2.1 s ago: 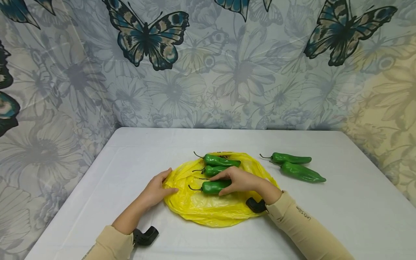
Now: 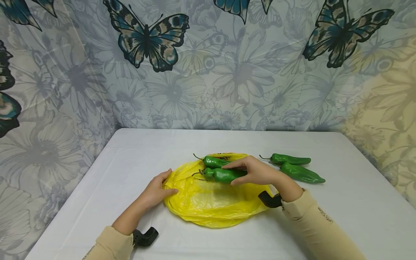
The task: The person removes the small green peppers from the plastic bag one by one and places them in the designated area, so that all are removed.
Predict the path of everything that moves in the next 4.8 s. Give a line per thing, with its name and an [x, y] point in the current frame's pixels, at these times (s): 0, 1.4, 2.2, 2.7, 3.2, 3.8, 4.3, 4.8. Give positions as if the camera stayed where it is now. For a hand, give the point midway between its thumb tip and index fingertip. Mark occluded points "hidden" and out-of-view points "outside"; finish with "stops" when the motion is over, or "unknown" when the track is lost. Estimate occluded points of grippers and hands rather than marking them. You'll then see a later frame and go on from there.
green pepper: [229, 176] [282, 165] [295, 174] [296, 178] [296, 182] [295, 185] stops
right hand: [232, 178] [284, 167] [298, 176] [299, 180] [297, 185] [296, 187] [299, 188] [300, 188]

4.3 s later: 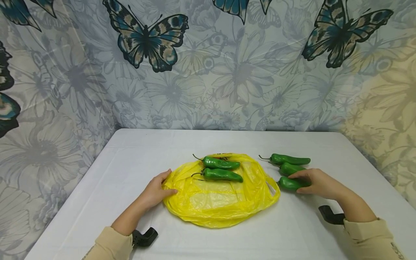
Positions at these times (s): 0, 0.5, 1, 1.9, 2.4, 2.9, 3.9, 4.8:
right hand: [298, 188] [300, 188] [295, 180] [252, 155] [234, 156] [221, 166] [220, 172] [221, 179]

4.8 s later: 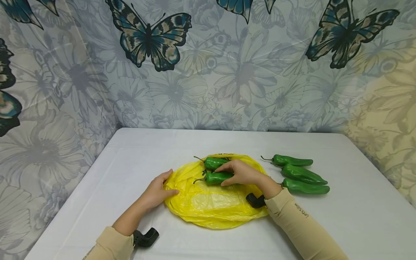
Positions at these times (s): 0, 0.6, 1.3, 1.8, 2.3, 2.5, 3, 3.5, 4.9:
green pepper: [221, 178] [221, 179] [222, 176] [224, 173] [235, 169] [243, 168] [261, 167] [285, 173] [313, 197]
right hand: [223, 180] [223, 180] [225, 178] [227, 175] [238, 170] [246, 170] [266, 170] [290, 176] [316, 199]

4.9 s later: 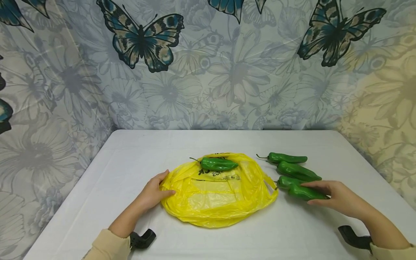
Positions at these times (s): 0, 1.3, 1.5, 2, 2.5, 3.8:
green pepper: [307, 193] [309, 200] stops
right hand: [310, 195] [314, 203] [313, 204] [315, 201] [314, 200] [262, 156]

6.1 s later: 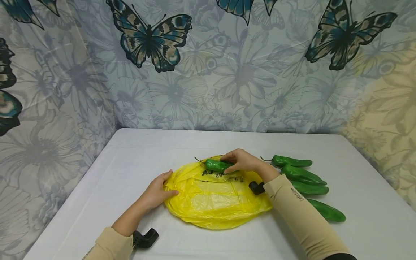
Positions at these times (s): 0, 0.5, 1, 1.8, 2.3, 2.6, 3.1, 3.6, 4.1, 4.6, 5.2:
green pepper: [220, 166] [220, 167] [220, 167] [221, 167] [221, 167] [222, 164] [226, 160] [234, 153] [258, 160] [277, 170] [300, 192]
right hand: [227, 166] [228, 169] [228, 169] [228, 168] [228, 168] [229, 166] [234, 163] [242, 157] [267, 163] [286, 175] [308, 195]

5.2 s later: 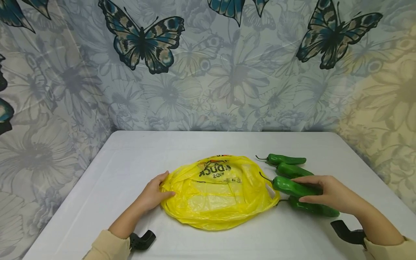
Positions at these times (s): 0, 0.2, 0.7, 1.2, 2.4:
green pepper: [293, 188] [302, 199] [311, 213] [317, 223] hidden
right hand: [302, 192] [310, 202] [320, 219] [327, 229] unknown

